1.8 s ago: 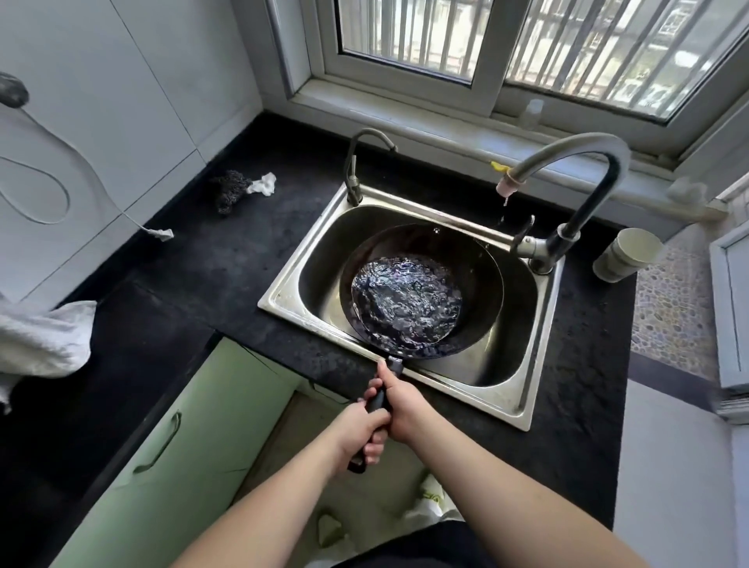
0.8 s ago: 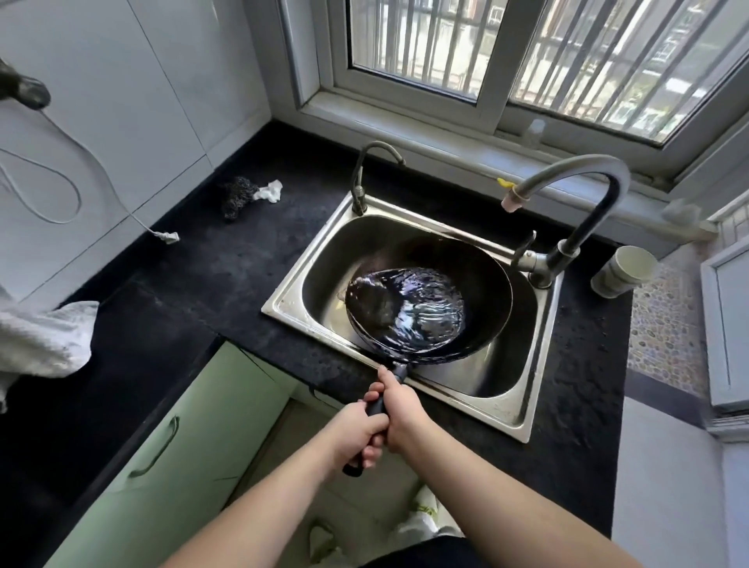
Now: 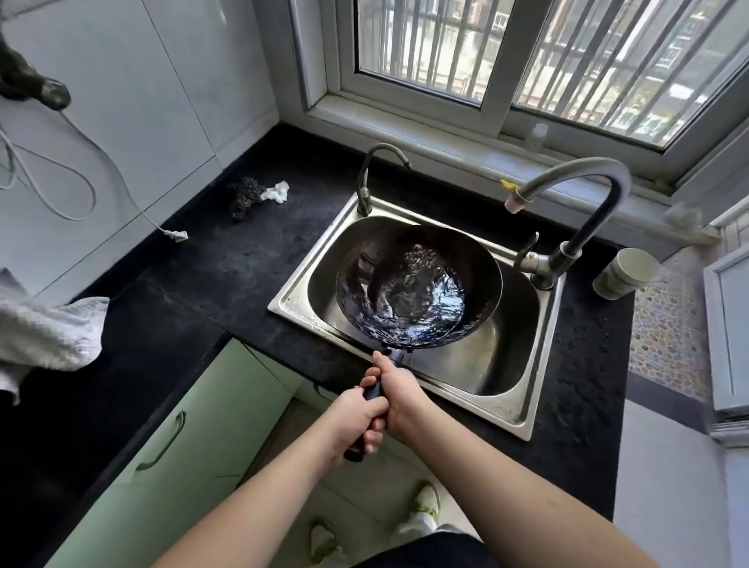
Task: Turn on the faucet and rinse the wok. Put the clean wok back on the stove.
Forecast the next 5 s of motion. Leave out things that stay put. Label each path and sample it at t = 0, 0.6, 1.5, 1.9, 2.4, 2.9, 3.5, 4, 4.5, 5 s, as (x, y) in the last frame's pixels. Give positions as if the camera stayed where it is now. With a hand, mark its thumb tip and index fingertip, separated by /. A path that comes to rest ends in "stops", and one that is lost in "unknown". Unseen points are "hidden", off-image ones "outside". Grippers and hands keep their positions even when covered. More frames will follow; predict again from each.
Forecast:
black wok: (419, 287) (421, 297) (427, 303) (454, 298) (433, 299) (427, 291) (433, 267) (433, 278) (408, 299) (414, 281)
left hand: (385, 406)/(381, 401) (387, 412)/(390, 406) (388, 419)/(388, 418) (382, 427)/(385, 423) (396, 406)/(399, 403) (383, 428)/(379, 431) (388, 429)/(384, 436) (396, 424)/(390, 424) (382, 404)/(384, 399) (378, 421)/(369, 430)
right hand: (372, 353)/(377, 371) (374, 358)/(385, 376) (375, 363)/(390, 380) (380, 375)/(385, 382) (385, 352)/(396, 369) (370, 372)/(387, 388) (372, 374)/(383, 382) (383, 366)/(385, 379) (366, 346)/(382, 369) (359, 364)/(382, 382)

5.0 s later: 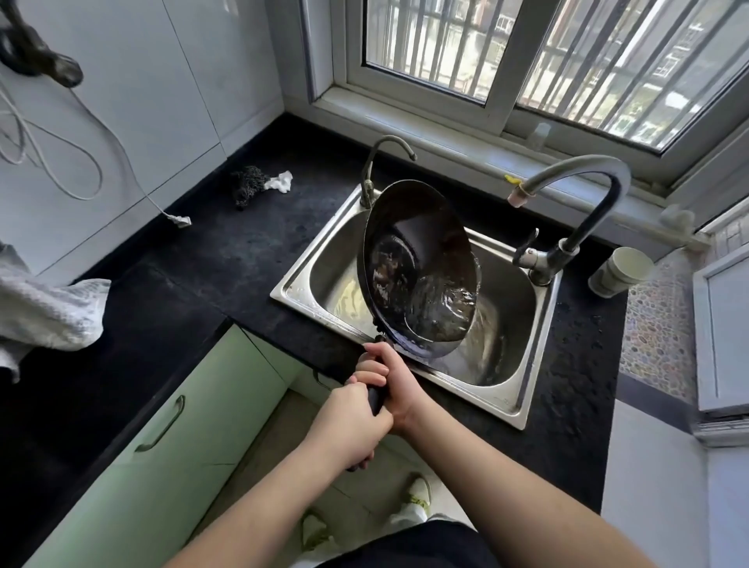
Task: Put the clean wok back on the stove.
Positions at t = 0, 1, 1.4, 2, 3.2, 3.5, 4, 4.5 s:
black wok: (419, 269) (433, 214) (471, 135) (501, 14) (422, 218) (428, 223) (451, 264) (405, 323)
left hand: (380, 404)/(371, 412) (355, 374)/(344, 357) (369, 348)/(361, 335) (387, 318)/(397, 310) (371, 428)/(363, 436) (381, 423)/(384, 433) (412, 467)/(417, 481) (415, 557)/outside
right hand: (362, 349)/(384, 367) (336, 316)/(349, 335) (355, 281)/(365, 309) (366, 235)/(364, 257) (341, 355)/(350, 363) (343, 358)/(355, 370) (377, 408)/(385, 418) (356, 495)/(370, 498)

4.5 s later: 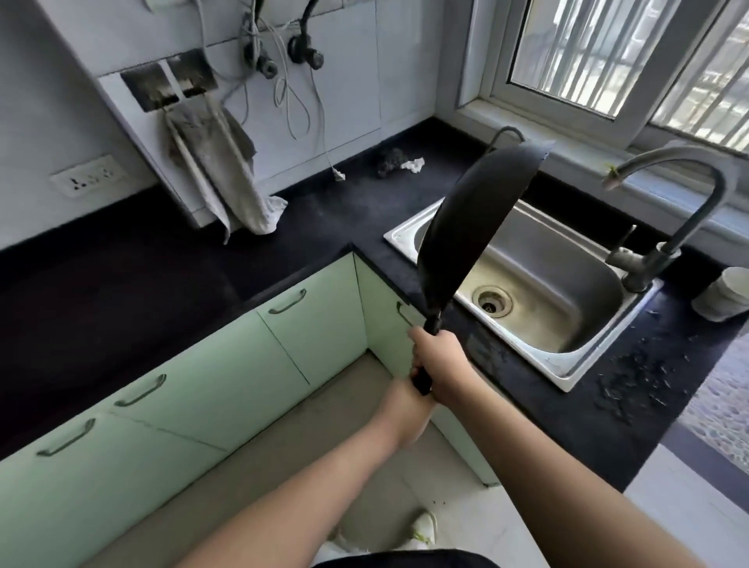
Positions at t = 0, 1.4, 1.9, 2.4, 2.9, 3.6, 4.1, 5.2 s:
black wok: (475, 223) outside outside hidden hidden hidden hidden hidden
left hand: (436, 397)/(427, 402) outside outside unknown
right hand: (408, 335)/(417, 342) outside outside unknown

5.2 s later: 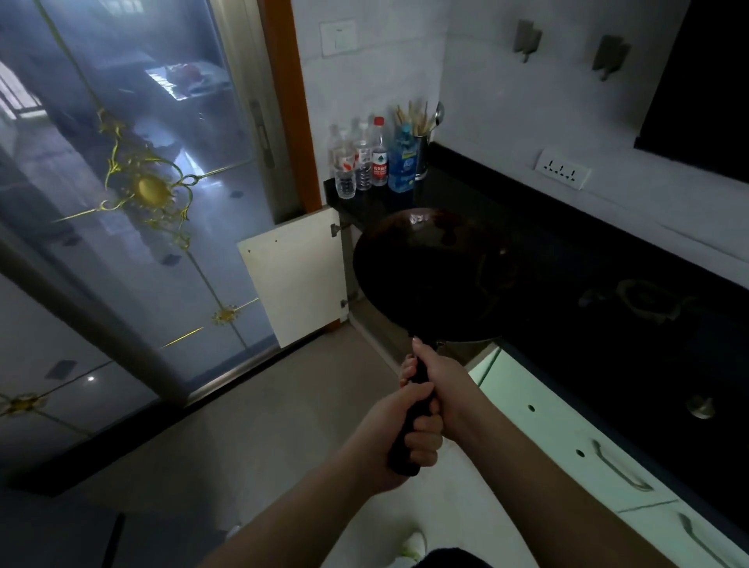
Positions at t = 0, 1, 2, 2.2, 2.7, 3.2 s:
black wok: (438, 275) (469, 213) (526, 217) (527, 217) stops
left hand: (436, 388)/(435, 411) (433, 273)/(424, 281) (490, 257)/(487, 264) (493, 255)/(494, 257) (496, 262)/(494, 272) (479, 271)/(480, 283)
right hand: (408, 340)/(405, 361) (439, 259)/(426, 264) (488, 253)/(478, 264) (490, 255)/(480, 265) (490, 252)/(483, 258) (482, 259)/(469, 270)

